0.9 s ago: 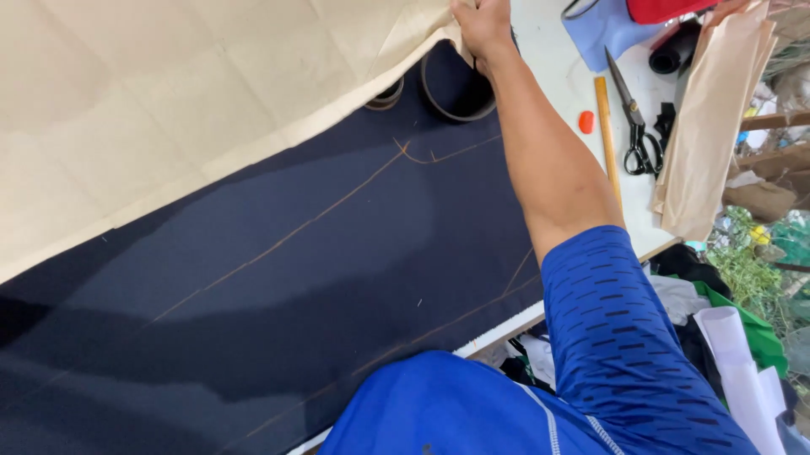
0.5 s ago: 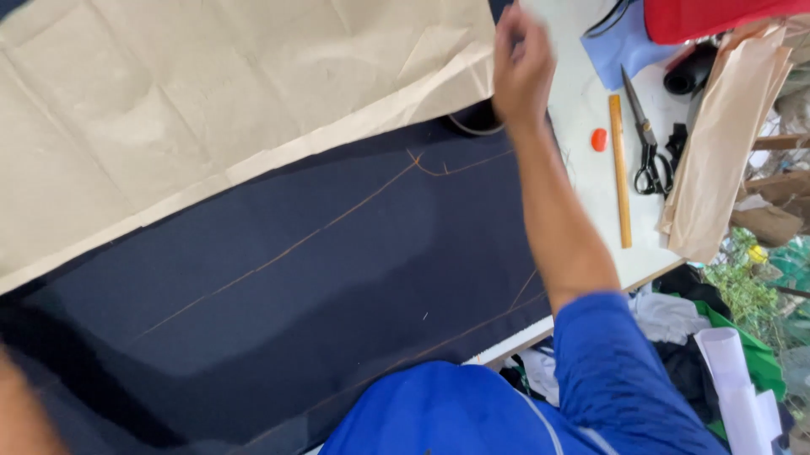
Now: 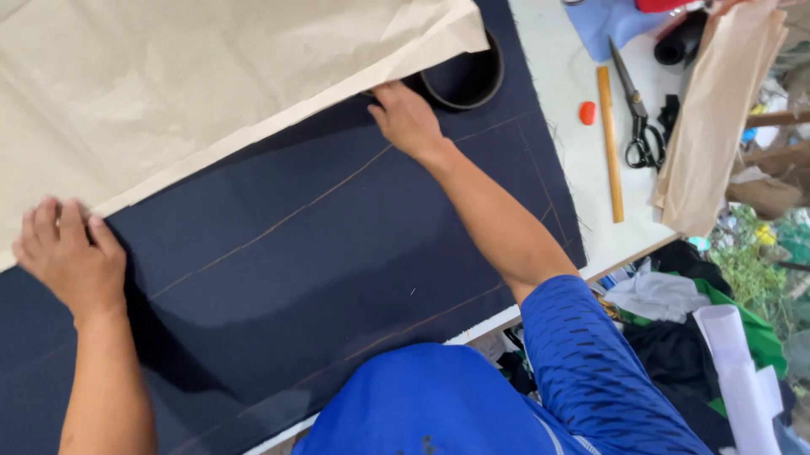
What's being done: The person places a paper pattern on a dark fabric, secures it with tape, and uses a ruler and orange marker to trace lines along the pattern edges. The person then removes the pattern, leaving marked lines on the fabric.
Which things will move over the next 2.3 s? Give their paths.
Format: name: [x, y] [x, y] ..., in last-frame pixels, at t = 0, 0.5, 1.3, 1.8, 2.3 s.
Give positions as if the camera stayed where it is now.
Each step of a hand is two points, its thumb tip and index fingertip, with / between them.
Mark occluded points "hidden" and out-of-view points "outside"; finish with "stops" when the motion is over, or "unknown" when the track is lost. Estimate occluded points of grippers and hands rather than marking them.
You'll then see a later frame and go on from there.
small dark metal ring weight: [356, 140] [343, 189] [193, 372] stops
large dark metal ring weight: [462, 73] [462, 73] [462, 73] [481, 60] [405, 240]
left hand: [94, 217]/[76, 205] [96, 213]/[79, 199] [89, 215]/[70, 193] [84, 216]/[84, 220] unknown
right hand: [370, 108]/[365, 89] [366, 217]/[349, 216] [418, 139]/[424, 121] [468, 106]/[472, 98] [419, 285]/[417, 271]

